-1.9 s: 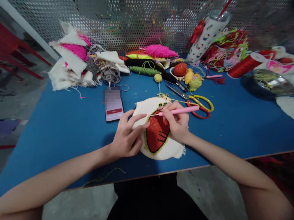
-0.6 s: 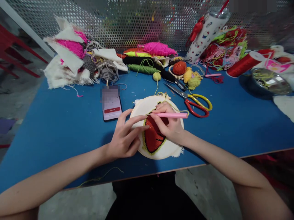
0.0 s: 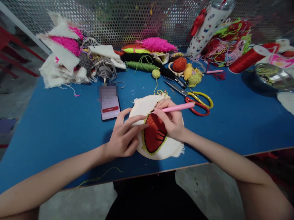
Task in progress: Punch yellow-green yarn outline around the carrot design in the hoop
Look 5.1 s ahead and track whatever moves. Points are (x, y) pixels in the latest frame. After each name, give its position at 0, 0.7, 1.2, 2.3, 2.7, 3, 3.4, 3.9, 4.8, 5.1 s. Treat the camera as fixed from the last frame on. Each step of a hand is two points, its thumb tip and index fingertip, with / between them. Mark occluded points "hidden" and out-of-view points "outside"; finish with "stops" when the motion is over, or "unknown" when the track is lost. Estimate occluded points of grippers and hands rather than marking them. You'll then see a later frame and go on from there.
pink punch needle: (175, 108) (170, 112) (160, 114) (162, 112) (177, 105) (181, 102) (163, 112) (182, 101) (184, 101) (184, 100)
right hand: (155, 111)/(154, 114) (152, 113)/(154, 115) (147, 114)/(148, 116) (148, 112)/(152, 115) (158, 107)/(160, 110) (162, 104)/(163, 108) (150, 111)/(153, 114) (162, 103)/(163, 108) (164, 101)/(166, 108) (166, 100)/(167, 107)

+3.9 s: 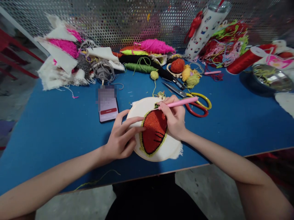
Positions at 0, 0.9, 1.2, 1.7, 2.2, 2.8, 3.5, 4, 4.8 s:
pink punch needle: (180, 103) (182, 102) (182, 101) (169, 108) (164, 111) (181, 98) (174, 102) (182, 100) (180, 100)
right hand: (160, 104)/(161, 109) (162, 103)/(164, 109) (163, 101)/(165, 109) (150, 109)/(156, 113) (150, 110)/(152, 114) (163, 99)/(164, 106) (154, 105)/(156, 110) (163, 101)/(164, 107) (164, 102)/(163, 107)

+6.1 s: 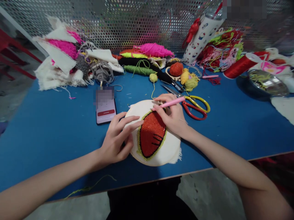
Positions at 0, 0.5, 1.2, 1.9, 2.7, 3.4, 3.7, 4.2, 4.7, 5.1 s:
embroidery hoop with carrot design: (153, 133) (156, 143) (151, 139) (150, 139) stops
pink punch needle: (169, 104) (161, 109) (161, 116) (157, 114) (157, 114) (157, 114) (155, 109) (166, 112) (171, 109) (162, 118)
yellow-green yarn strand: (153, 94) (153, 94) (153, 94) (176, 98) (174, 95) (166, 93) stops
left hand: (130, 136)/(144, 125) (133, 131)/(141, 123) (129, 124)/(139, 124) (126, 122)/(134, 121) (127, 123)/(133, 123) (127, 122)/(133, 125) (127, 123)/(133, 124) (129, 129)/(136, 128) (129, 129)/(137, 130) (129, 129)/(137, 131)
right hand: (154, 107)/(154, 105) (147, 118)/(144, 111) (150, 125)/(144, 107) (176, 86)/(174, 75) (173, 94)/(169, 90) (164, 133)/(163, 134) (148, 120)/(149, 114) (148, 116)/(147, 117) (153, 112)/(153, 114) (147, 119)/(145, 119)

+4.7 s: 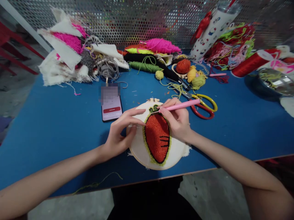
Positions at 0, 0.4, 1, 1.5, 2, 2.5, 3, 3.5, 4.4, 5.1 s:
pink punch needle: (180, 106) (171, 116) (178, 112) (181, 110) (165, 115) (181, 106) (168, 113) (179, 107) (181, 106) (178, 107)
left hand: (137, 126)/(145, 128) (137, 126)/(145, 129) (139, 126)/(146, 127) (139, 127)/(145, 128) (138, 128)/(145, 121) (139, 127)/(145, 124) (138, 128)/(144, 118) (137, 128)/(142, 114) (137, 129)/(141, 112) (139, 128)/(139, 113)
right hand: (161, 109)/(162, 112) (155, 116)/(153, 117) (160, 113)/(160, 114) (162, 112)/(163, 113) (151, 116)/(152, 118) (163, 109)/(163, 111) (152, 115)/(152, 117) (161, 109)/(161, 111) (163, 107)/(163, 110) (160, 109)/(160, 110)

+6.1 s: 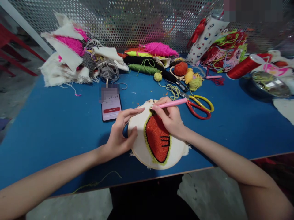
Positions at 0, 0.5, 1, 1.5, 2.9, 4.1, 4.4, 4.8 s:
pink punch needle: (170, 104) (174, 104) (167, 105) (177, 102) (180, 100) (174, 103) (179, 101) (170, 104)
left hand: (138, 128)/(139, 113) (139, 128)/(139, 113) (139, 128)/(139, 113) (138, 128)/(139, 113) (138, 129)/(141, 114) (139, 130)/(143, 118) stops
right hand: (153, 107)/(154, 110) (157, 106)/(157, 109) (149, 110)/(151, 111) (159, 103)/(160, 107) (161, 102)/(162, 107) (155, 104)/(158, 110) (162, 101)/(166, 109) (153, 106)/(159, 112)

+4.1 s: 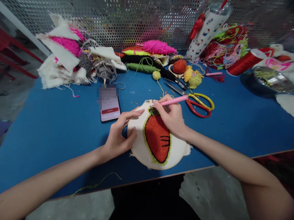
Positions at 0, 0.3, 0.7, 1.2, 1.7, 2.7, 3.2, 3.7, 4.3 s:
pink punch needle: (172, 101) (178, 99) (168, 103) (166, 103) (180, 98) (175, 102) (182, 101) (173, 103) (176, 100)
left hand: (137, 130)/(141, 118) (137, 130)/(140, 118) (137, 129)/(140, 118) (137, 129)/(142, 120) (137, 128)/(143, 123) (136, 127)/(143, 128) (136, 127)/(142, 128) (136, 128)/(143, 129) (136, 128)/(144, 131)
right hand: (153, 103)/(157, 109) (160, 100)/(164, 108) (151, 106)/(158, 111) (149, 105)/(156, 111) (161, 98)/(165, 107) (157, 106)/(158, 107) (162, 104)/(165, 105) (155, 105)/(160, 109) (157, 104)/(159, 107)

